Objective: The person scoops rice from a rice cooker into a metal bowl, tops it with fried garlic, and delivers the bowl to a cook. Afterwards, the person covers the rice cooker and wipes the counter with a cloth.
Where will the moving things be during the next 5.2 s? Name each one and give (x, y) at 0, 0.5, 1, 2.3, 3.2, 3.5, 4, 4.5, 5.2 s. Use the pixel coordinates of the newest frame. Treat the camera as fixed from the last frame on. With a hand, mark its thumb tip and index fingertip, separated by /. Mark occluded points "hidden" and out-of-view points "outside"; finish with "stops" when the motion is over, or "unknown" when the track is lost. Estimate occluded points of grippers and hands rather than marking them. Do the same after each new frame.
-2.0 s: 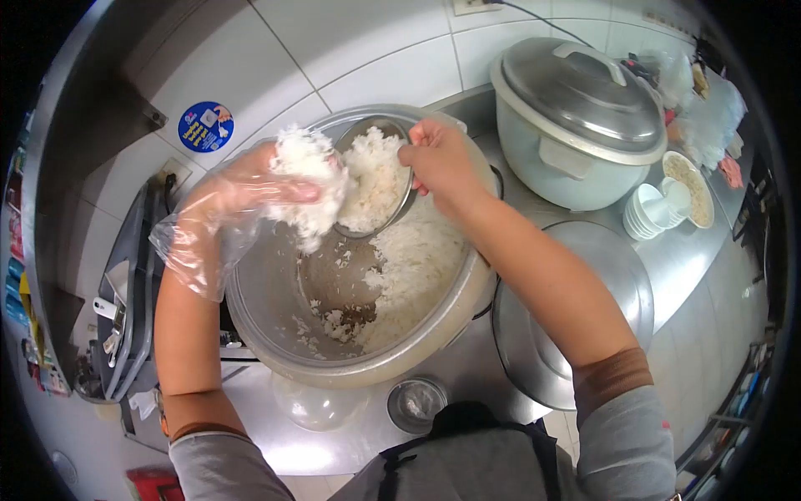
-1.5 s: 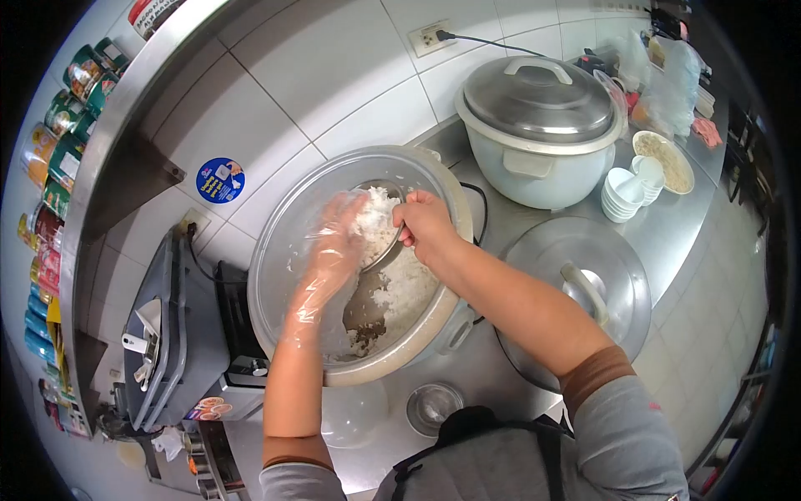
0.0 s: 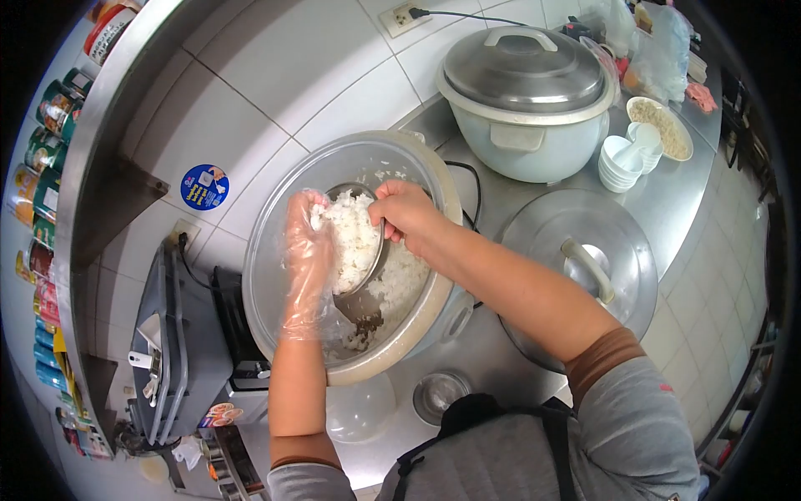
metal bowl of rice: (347, 240) (345, 239) (346, 252) (333, 214) (337, 210) (339, 212) (341, 211) (338, 218) (340, 221)
left hand: (326, 213)/(322, 203) (319, 239)/(320, 215) (339, 215)/(339, 204) (370, 313)/(374, 302) (336, 239)/(333, 242) (348, 281)/(345, 285) (385, 319)/(379, 334) (425, 294)/(387, 260) (399, 323)/(399, 311)
right hand: (369, 218)/(379, 205) (369, 218)/(380, 202) (366, 226)/(375, 210) (376, 195)/(393, 183) (379, 195)/(394, 184) (380, 196)/(396, 186) (379, 197)/(395, 186) (376, 199)/(390, 187) (375, 199)/(388, 186)

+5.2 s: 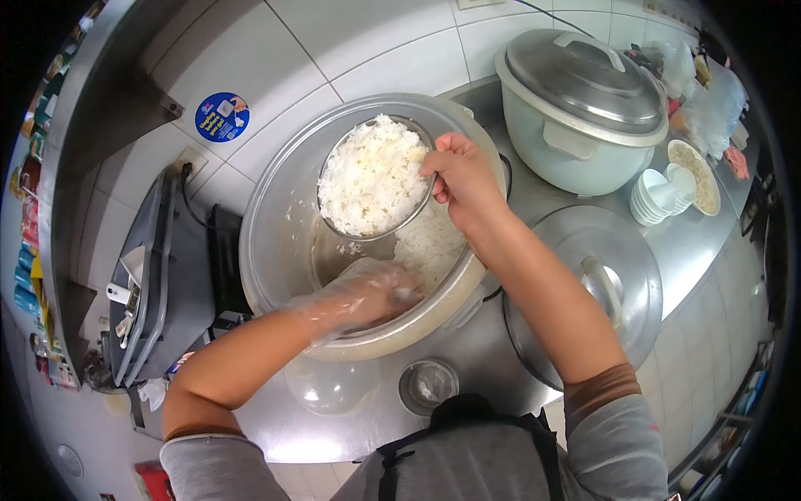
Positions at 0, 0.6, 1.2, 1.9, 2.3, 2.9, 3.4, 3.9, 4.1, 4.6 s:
metal bowl of rice: (376, 178) (375, 177) (381, 179) (387, 187) (381, 176) (314, 259) outside outside outside outside
left hand: (412, 303)/(412, 290) (377, 322)/(370, 317) (357, 193)/(362, 165) (394, 184)/(399, 149) (387, 196)/(392, 187) (150, 267)/(176, 214) outside/(325, 500) outside outside outside
right hand: (421, 164)/(438, 152) (420, 163)/(440, 154) (419, 163)/(438, 157) (420, 169)/(438, 158) (422, 169)/(439, 157) (386, 234)/(407, 213) (383, 486)/(379, 471) outside outside outside

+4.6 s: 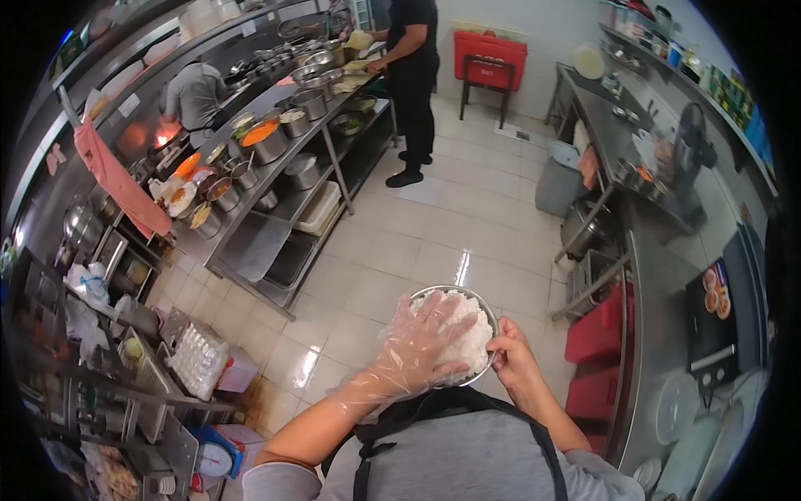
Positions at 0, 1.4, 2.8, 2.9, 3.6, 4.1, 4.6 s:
metal bowl of rice: (451, 336) (297, 101) (281, 85) (281, 85) hidden hidden hidden
left hand: (463, 363)/(472, 314) (208, 145)/(200, 146) (224, 117)/(217, 121) (233, 114)/(237, 114) (449, 228)/(449, 234) (527, 340)/(528, 340) (680, 445)/(662, 473)
right hand: (488, 342)/(502, 333) (314, 93)/(318, 88) (346, 149)/(353, 141) (362, 196)/(373, 199) (419, 366)/(409, 376) (443, 419)/(457, 425) (634, 472)/(638, 470)

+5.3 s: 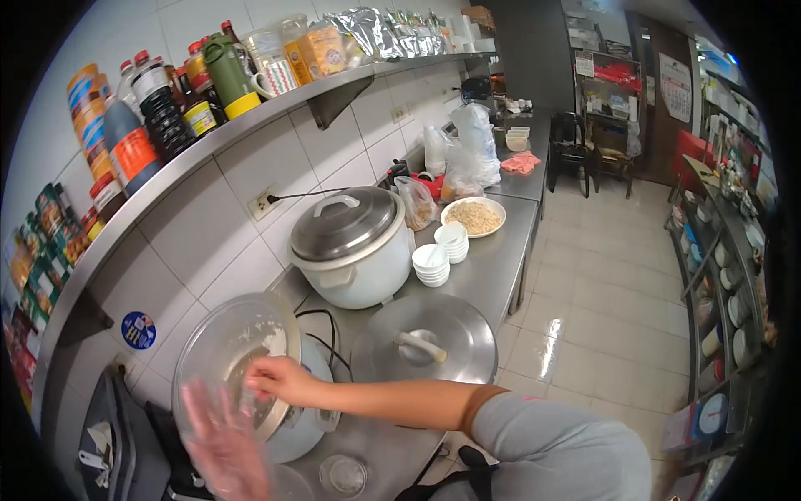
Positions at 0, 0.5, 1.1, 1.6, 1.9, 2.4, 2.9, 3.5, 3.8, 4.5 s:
left hand: (185, 445)/(193, 388) (194, 369)/(213, 353) (195, 367)/(216, 350) (205, 366)/(227, 355) (211, 364)/(230, 354) (215, 365)/(233, 356) (220, 369)/(234, 368) (204, 370)/(231, 359) (190, 434)/(200, 412) (229, 452)/(210, 441)
right hand: (251, 384)/(255, 387) (227, 368)/(222, 363) (243, 343)/(237, 344) (238, 356)/(236, 354) (234, 344)/(230, 338) (236, 347)/(235, 344) (232, 364)/(226, 359) (223, 335)/(237, 343) (230, 333)/(244, 341) (410, 360)/(392, 344)

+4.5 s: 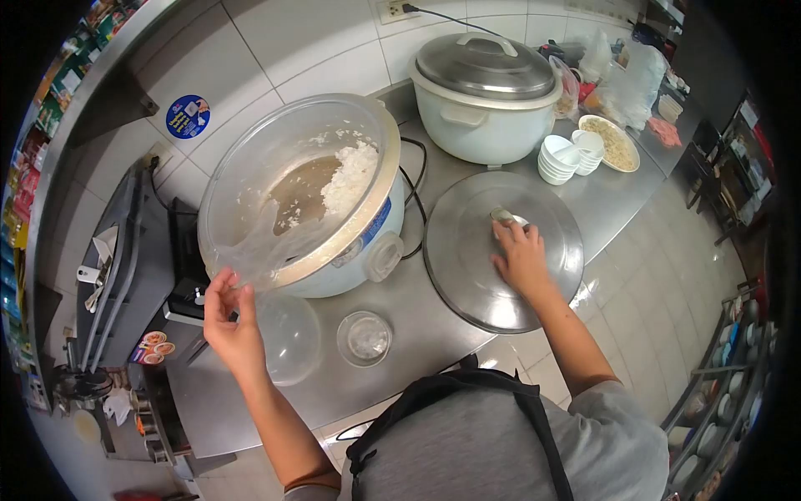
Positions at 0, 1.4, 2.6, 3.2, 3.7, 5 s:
large steel rice cooker lid: (503, 250) (279, 183) (293, 158) stops
pink cloth: (665, 132) (665, 132) (665, 132) (665, 132) (665, 132) (650, 119)
left hand: (248, 288)/(227, 269) (260, 330)/(238, 308) (447, 343)/(455, 325) (629, 224)/(635, 217) (648, 178)/(650, 174) (681, 192)/(676, 185)
right hand: (506, 248)/(498, 221) (241, 151)/(232, 138) (613, 294)/(626, 260) (658, 295)/(660, 271) (679, 214)/(676, 203) (640, 110)/(638, 103)

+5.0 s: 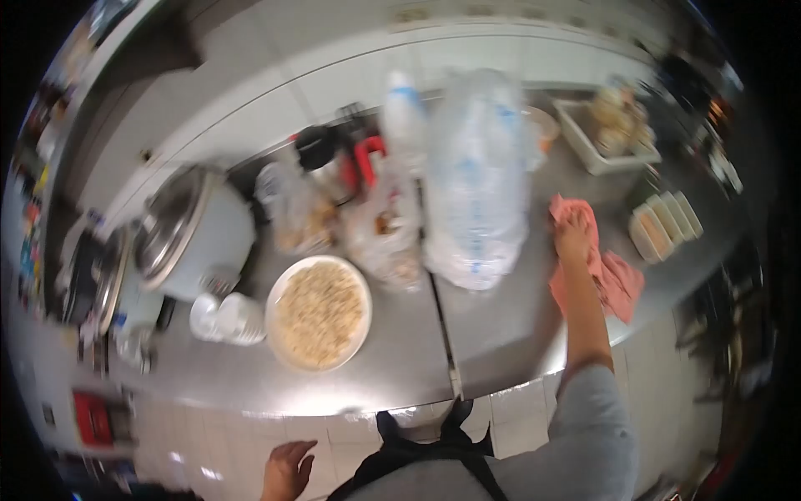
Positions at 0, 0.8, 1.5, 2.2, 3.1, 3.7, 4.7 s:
pink cloth: (578, 250) (244, 455) (157, 374) (151, 351) (156, 361) stops
black power cord: (167, 305) (167, 305) (167, 305) (167, 305) (77, 260) (115, 262) (112, 257)
left hand: (312, 459)/(315, 446) (249, 463)/(256, 449) (176, 363)/(163, 353) (169, 337)/(161, 325) (167, 366)/(168, 356) (170, 366)/(170, 356) (165, 366)/(162, 354)
right hand: (560, 228)/(564, 212) (255, 456)/(260, 448) (211, 383)/(210, 376) (166, 299)/(172, 293) (76, 257)/(76, 254) (96, 252)/(97, 249) (99, 257)/(100, 255)

